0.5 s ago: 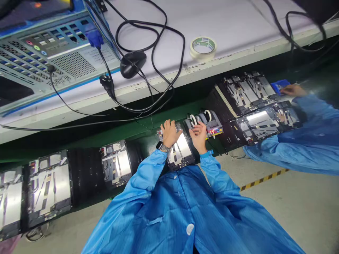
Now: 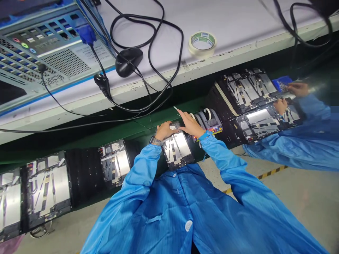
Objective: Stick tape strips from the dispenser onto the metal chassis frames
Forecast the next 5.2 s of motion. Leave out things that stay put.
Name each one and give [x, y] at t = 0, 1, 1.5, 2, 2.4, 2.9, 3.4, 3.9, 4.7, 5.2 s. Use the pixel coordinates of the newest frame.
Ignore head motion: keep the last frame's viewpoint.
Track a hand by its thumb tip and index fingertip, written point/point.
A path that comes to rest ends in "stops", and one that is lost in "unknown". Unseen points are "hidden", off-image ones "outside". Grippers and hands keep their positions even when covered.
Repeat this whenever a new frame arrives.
thin metal tweezers: [178, 111] [177, 110] [173, 109] [170, 118] [170, 118] [182, 109] [186, 118] [162, 128] [157, 129] [162, 132]
left hand: [179, 130]/[173, 124] [179, 131]/[172, 124] [178, 131]/[172, 124] [177, 130]/[171, 124] [178, 130]/[171, 124] [178, 131]/[171, 124] [175, 127]/[170, 121] [159, 140]/[156, 136] [161, 137]/[159, 136] [161, 138]/[155, 133]
right hand: [180, 128]/[178, 109] [179, 128]/[176, 109] [179, 126]/[173, 108] [180, 129]/[170, 118] [178, 131]/[170, 118] [180, 123]/[181, 108] [179, 131]/[185, 116] [165, 139]/[160, 127] [165, 135]/[155, 130] [164, 140]/[162, 132]

